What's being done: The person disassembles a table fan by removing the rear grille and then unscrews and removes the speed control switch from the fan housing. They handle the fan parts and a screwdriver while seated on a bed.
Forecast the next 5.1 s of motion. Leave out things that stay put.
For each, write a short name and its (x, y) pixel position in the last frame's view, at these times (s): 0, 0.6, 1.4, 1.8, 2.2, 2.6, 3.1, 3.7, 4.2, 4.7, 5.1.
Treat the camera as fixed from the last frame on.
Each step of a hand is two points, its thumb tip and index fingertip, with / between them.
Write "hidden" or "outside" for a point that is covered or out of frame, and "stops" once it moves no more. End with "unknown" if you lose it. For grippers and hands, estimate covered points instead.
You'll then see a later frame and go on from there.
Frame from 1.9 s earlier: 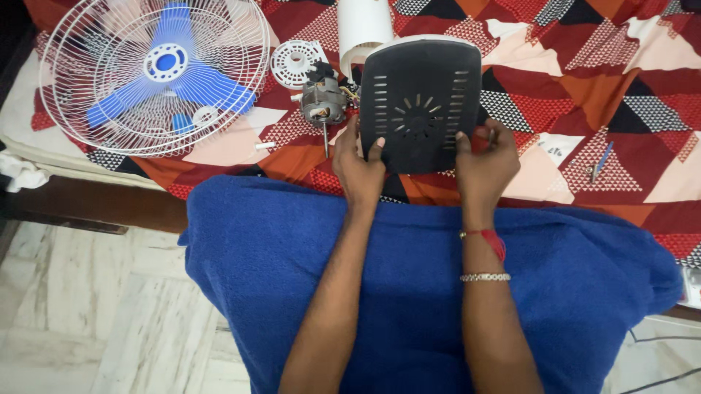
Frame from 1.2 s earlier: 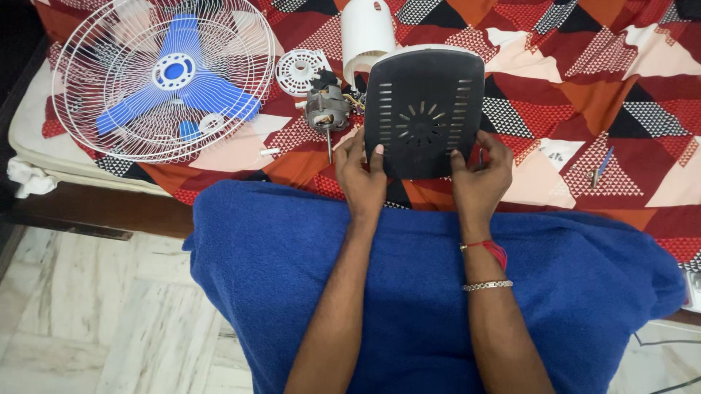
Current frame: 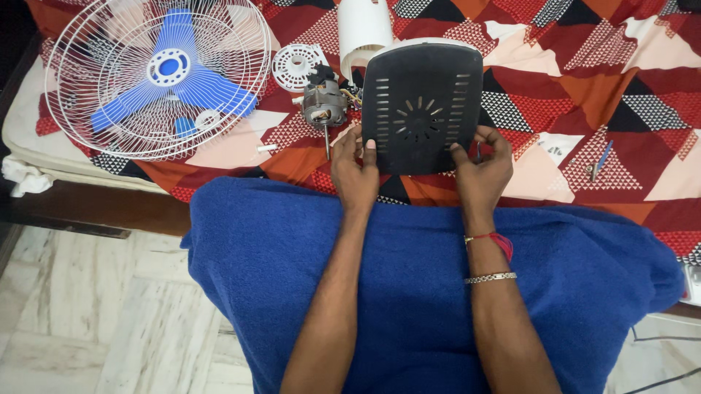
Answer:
black vented cover plate: (421, 108) (445, 109) (542, 158) (594, 172) (647, 115) (566, 68) (545, 70) (551, 78) stops
white fan base housing: (423, 41) (423, 41) (423, 41) (423, 41) (423, 111) (425, 111) (420, 111) (421, 111) (424, 112) (432, 108) (438, 91)
small blue screwdriver: hidden hidden hidden hidden hidden hidden hidden (646, 90) (521, 136) (485, 136) (528, 117)
left hand: (370, 143)/(358, 125) (377, 138)/(372, 127) (420, 157)/(426, 150) (442, 157)/(440, 142) (361, 138)/(357, 131) (369, 143)/(365, 131) (365, 144)/(361, 132) (366, 144)/(362, 134) (368, 142)/(364, 131) (373, 139)/(375, 137) (389, 150)/(396, 131)
right hand: (454, 146)/(478, 130) (504, 135)/(510, 136) (641, 142)/(592, 194) (653, 163)/(640, 176) (682, 147)/(669, 160) (594, 99)/(580, 117) (595, 99)/(595, 101) (630, 83)/(630, 83) (524, 126)/(512, 123) (480, 143)/(471, 139) (519, 124)/(511, 118)

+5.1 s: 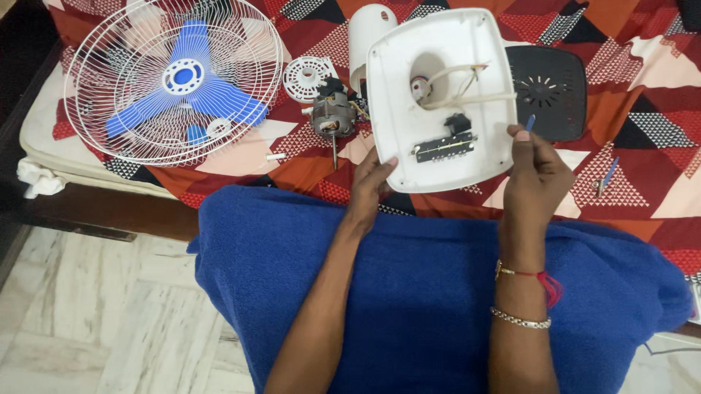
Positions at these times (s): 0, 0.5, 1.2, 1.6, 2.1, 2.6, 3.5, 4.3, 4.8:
white fan base housing: (441, 101) (453, 100) (452, 95) (455, 97) (457, 99) stops
small blue screwdriver: (529, 127) (501, 140) (464, 154) (463, 156) (470, 161) (472, 165) (472, 164) (460, 163) (463, 162)
left hand: (393, 158)/(400, 140) (410, 174)/(413, 146) (415, 174)/(410, 144) (419, 175)/(413, 145) (424, 176)/(416, 146) (427, 180)/(418, 148) (434, 185)/(423, 156) stops
right hand: (520, 134)/(513, 128) (485, 145)/(491, 139) (455, 150)/(463, 143) (454, 153)/(460, 150) (459, 153)/(478, 150) (465, 157)/(479, 157) (467, 156)/(476, 150) (464, 163)/(456, 160) (466, 154)/(483, 145)

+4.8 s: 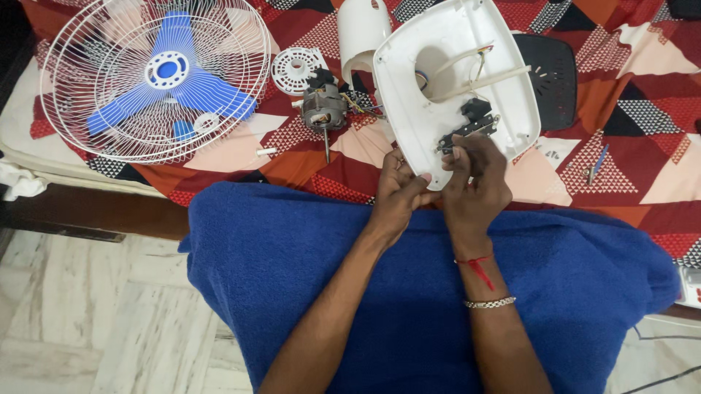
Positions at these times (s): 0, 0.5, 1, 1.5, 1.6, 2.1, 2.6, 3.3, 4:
right hand: (461, 147)/(478, 137) (448, 158)/(442, 150) (464, 148)/(466, 142) (461, 150)/(471, 144) (456, 151)/(467, 143) (448, 151)/(459, 142) (448, 151)/(456, 143) (465, 161)/(450, 149) (461, 150)/(465, 138)

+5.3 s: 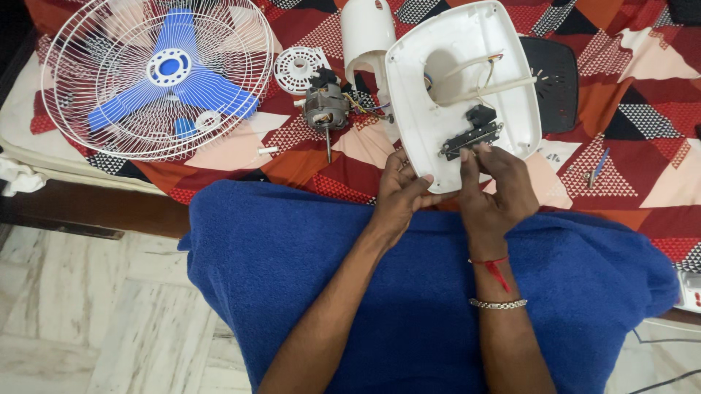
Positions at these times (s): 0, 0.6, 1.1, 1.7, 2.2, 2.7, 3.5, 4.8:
right hand: (466, 153)/(480, 150) (464, 149)/(477, 146) (464, 154)/(478, 153) (463, 163)/(465, 166) (452, 157)/(467, 156) stops

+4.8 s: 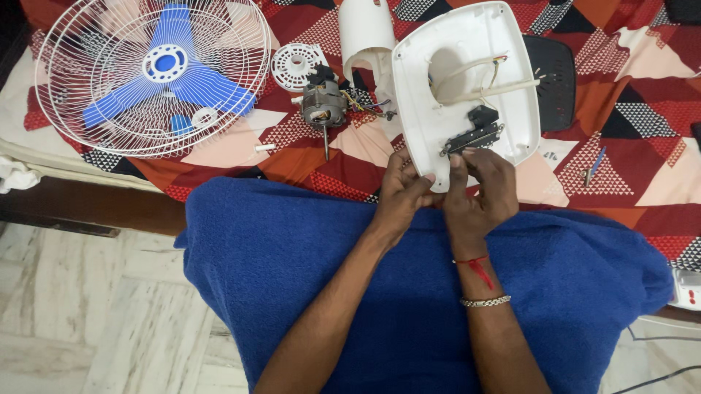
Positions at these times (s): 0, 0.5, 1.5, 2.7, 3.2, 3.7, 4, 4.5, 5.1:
right hand: (458, 155)/(467, 153) (466, 156)/(468, 143) (465, 157)/(464, 153) (470, 158)/(466, 156) (461, 153)/(474, 138) (465, 161)/(461, 147) (462, 157)/(467, 140) (458, 157)/(466, 148) (459, 158)/(462, 147)

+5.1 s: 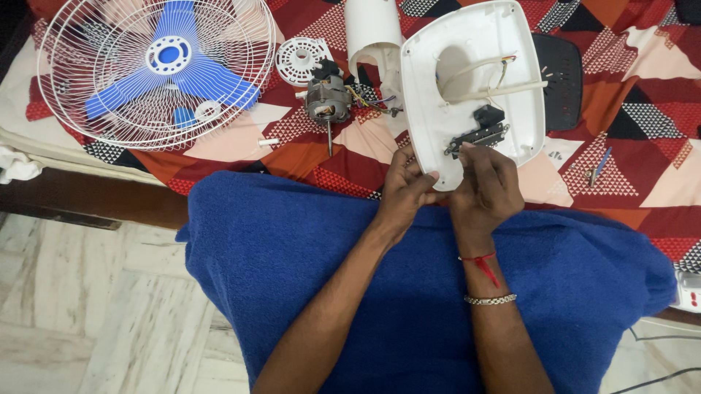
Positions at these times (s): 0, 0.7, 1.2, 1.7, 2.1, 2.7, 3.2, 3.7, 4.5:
right hand: (464, 155)/(467, 144) (470, 154)/(465, 150) (475, 154)/(476, 140) (472, 154)/(472, 143) (471, 150)/(479, 137) (472, 153)/(468, 148) (467, 145)/(476, 127) (471, 147)/(472, 137) (481, 149)/(480, 134)

